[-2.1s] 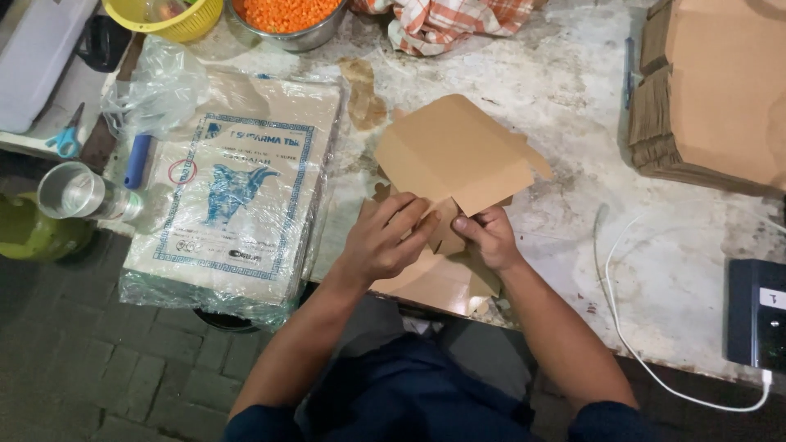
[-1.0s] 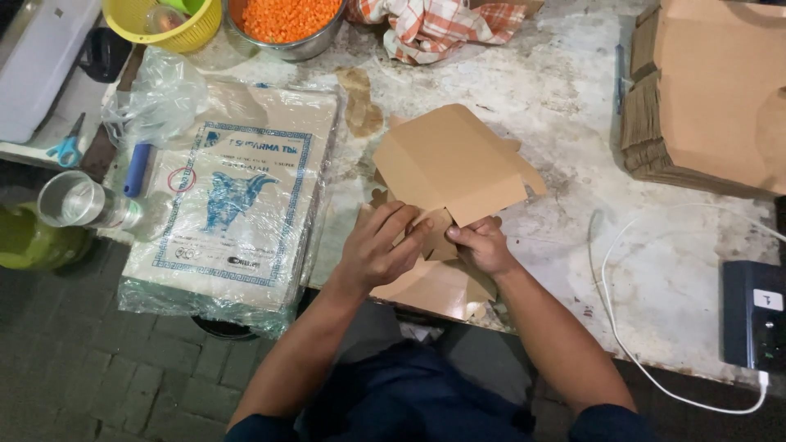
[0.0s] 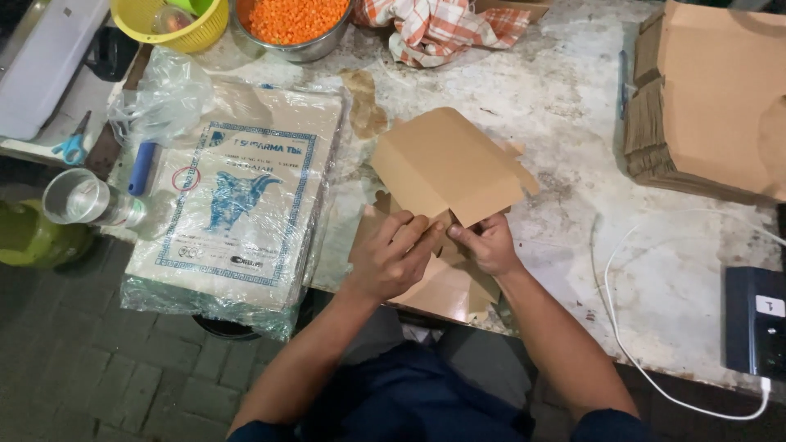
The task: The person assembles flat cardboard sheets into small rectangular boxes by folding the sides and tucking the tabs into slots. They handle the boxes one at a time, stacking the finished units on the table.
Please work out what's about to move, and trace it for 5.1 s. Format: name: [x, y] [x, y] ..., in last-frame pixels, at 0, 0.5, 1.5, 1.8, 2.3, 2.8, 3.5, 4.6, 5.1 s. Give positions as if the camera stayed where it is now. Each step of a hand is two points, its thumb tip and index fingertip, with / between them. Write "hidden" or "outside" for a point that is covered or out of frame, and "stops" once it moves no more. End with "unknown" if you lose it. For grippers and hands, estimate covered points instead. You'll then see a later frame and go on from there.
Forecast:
brown cardboard box with lid: [445, 182] [448, 185] [414, 197] [398, 194] [399, 181] [375, 199] [378, 213] [367, 224] [363, 226]
left hand: [429, 234]/[438, 228] [434, 239]/[419, 202] [381, 227]/[369, 214] [348, 209]/[351, 205] [351, 212]/[305, 185] [454, 222]/[430, 202] [440, 235]/[436, 218] [425, 235]/[421, 222] [426, 238]/[414, 217]
right hand: [451, 229]/[456, 230] [442, 232]/[450, 236] [431, 245]/[435, 218] [468, 201]/[496, 172] [455, 219]/[470, 180] [450, 233]/[441, 191] [444, 219]/[445, 200] [434, 238]/[443, 222] [433, 238]/[440, 222]

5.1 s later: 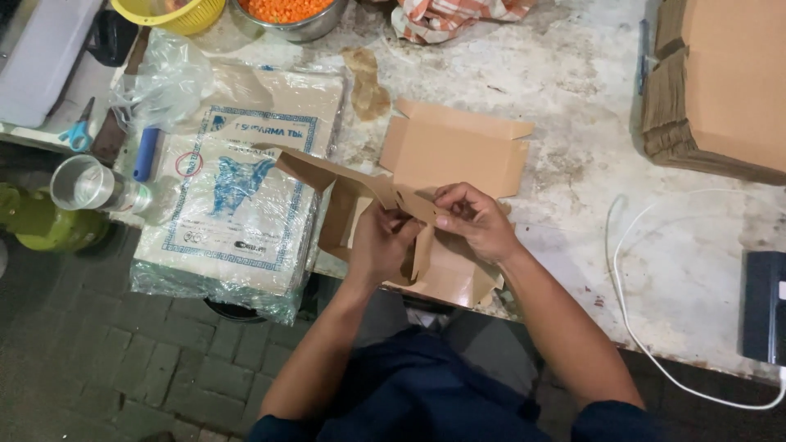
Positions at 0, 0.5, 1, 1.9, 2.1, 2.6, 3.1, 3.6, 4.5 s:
brown cardboard box with lid: [362, 209] [360, 205] [360, 201] [371, 189] [392, 191] [410, 187] [430, 201] [457, 153] [490, 67]
left hand: [425, 220]/[413, 199] [424, 219]/[406, 197] [423, 218]/[409, 201] [428, 216]/[425, 195] [432, 215]/[441, 197] [312, 179]/[329, 150] [377, 173]/[386, 190] [409, 117]/[399, 106] [498, 35]/[501, 37]
right hand: [434, 221]/[441, 204] [433, 218]/[436, 201] [430, 216]/[434, 199] [434, 216]/[435, 196] [439, 199]/[441, 187] [468, 180]/[465, 170] [500, 171]/[484, 154] [509, 144]/[548, 123] [545, 66]/[547, 71]

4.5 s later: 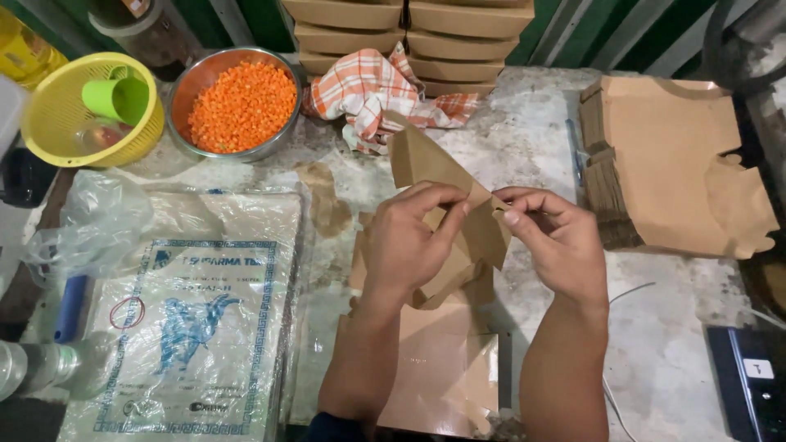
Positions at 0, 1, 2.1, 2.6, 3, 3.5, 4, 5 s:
brown cardboard box with lid: [457, 221] [459, 246] [472, 262] [488, 273] [479, 274] [437, 261] [495, 264] [499, 263]
left hand: [463, 201]/[467, 204] [510, 224]/[510, 228] [531, 245]/[521, 244] [516, 235]/[517, 256] [502, 237]/[500, 258] [536, 248]/[536, 244] [476, 208]/[487, 181] [428, 202]/[446, 163]
right hand: [508, 213]/[511, 216] [530, 212]/[532, 227] [535, 240]/[539, 236] [535, 244]/[559, 220] [516, 253]/[538, 218] [513, 246]/[516, 220] [574, 236]/[575, 210] [633, 218]/[662, 230]

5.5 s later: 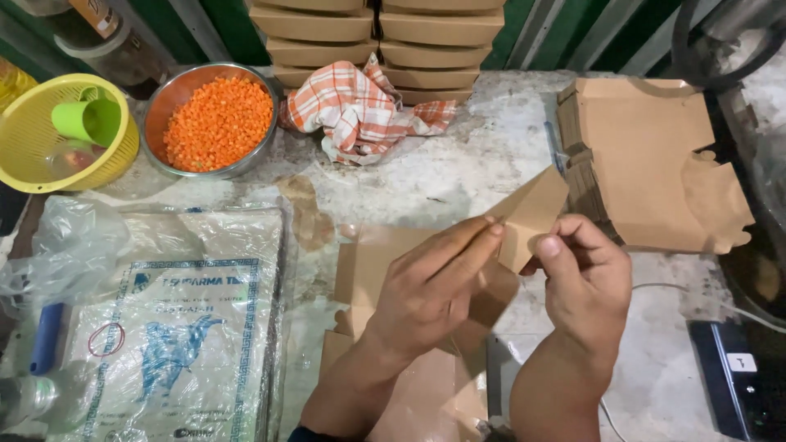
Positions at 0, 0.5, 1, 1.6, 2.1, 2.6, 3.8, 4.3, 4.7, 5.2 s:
brown cardboard box with lid: [510, 252] [530, 245] [535, 240] [534, 242] [529, 226] [524, 225] [542, 247] [489, 157] [516, 139] [564, 148]
left hand: [472, 252]/[499, 230] [487, 248]/[484, 237] [485, 248]/[485, 241] [485, 256]/[482, 249] [493, 264]/[500, 248] [485, 262]/[497, 244] [504, 264]/[492, 222] [356, 225]/[324, 205] [418, 252]/[383, 204] [477, 258]/[477, 225]
right hand: [545, 235]/[546, 249] [520, 243]/[533, 242] [502, 251]/[520, 243] [500, 259]/[520, 246] [506, 251]/[525, 243] [505, 252]/[519, 244] [508, 261]/[507, 247] [621, 242]/[689, 199] [544, 255]/[621, 187] [535, 279]/[586, 215]

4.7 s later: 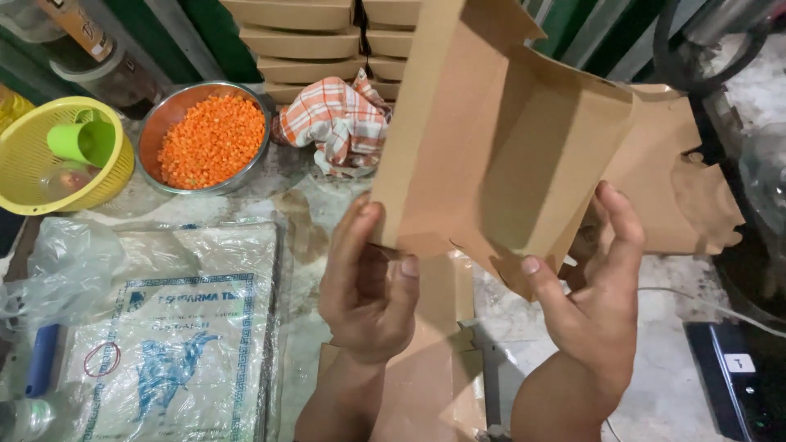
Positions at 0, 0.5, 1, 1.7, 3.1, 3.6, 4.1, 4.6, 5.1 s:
brown cardboard box with lid: [497, 147] [544, 155] [531, 154] [504, 156] [421, 269] outside outside hidden hidden
orange and white checkered cloth: [338, 123] [338, 123] [338, 123] [338, 123] [338, 123] [338, 123] [338, 123] [360, 140] [441, 177]
left hand: [404, 261]/[368, 215] [463, 266]/[460, 234] [470, 265]/[477, 233] [465, 267]/[473, 242] [371, 304]/[391, 240] outside outside [395, 130]/[358, 75] [447, 193]/[445, 158]
right hand: [531, 260]/[604, 190] [522, 285]/[570, 219] [514, 263]/[524, 248] [517, 251]/[511, 245] [539, 289]/[536, 264] unknown

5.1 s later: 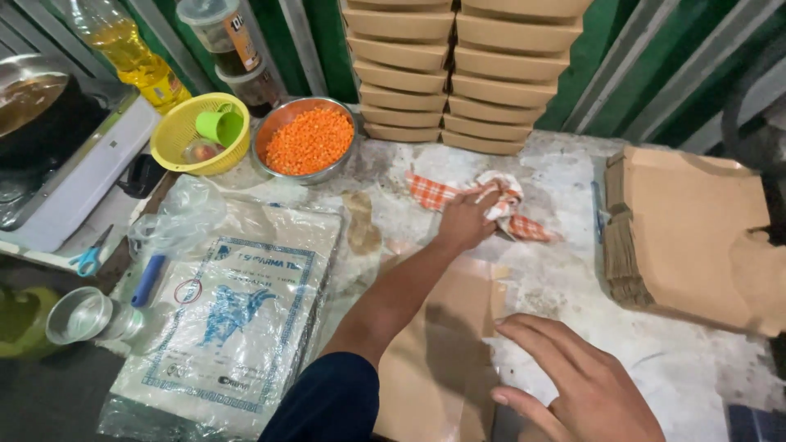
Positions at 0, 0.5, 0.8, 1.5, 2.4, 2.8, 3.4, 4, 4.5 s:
flat die-cut cardboard sheet: [432, 350] [432, 350] [442, 365] [249, 286] [231, 318] stops
orange and white checkered cloth: [491, 203] [587, 328] [596, 315] [546, 414] [410, 288] [539, 360] outside outside [394, 355]
left hand: [495, 224]/[499, 192] [574, 361]/[614, 326] [430, 324]/[389, 275] [201, 280]/[200, 287] [210, 379]/[186, 349] [297, 400]/[285, 376] outside/[457, 434] [452, 412]/[486, 428] [359, 325]/[397, 320]
right hand: [494, 399]/[497, 331] [627, 384]/[625, 357] [546, 314]/[566, 282] [525, 401]/[528, 385] [409, 275]/[420, 266] [540, 345]/[553, 346] [464, 374]/[449, 352] [448, 309]/[441, 304] [440, 439]/[449, 379]

